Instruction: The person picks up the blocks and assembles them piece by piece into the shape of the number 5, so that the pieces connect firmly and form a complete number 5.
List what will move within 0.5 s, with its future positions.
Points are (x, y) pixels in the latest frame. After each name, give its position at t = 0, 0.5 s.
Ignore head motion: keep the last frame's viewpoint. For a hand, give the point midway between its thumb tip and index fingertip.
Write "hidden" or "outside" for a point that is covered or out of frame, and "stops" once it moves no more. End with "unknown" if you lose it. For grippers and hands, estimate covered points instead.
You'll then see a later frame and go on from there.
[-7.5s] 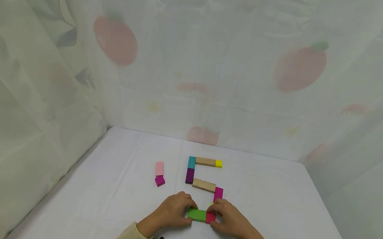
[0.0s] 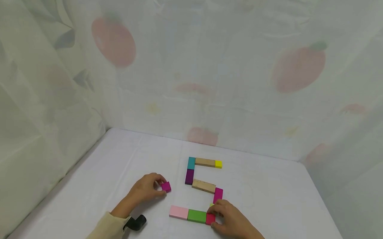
small magenta square block: (166, 187) (173, 199)
left hand: (161, 191) (168, 201)

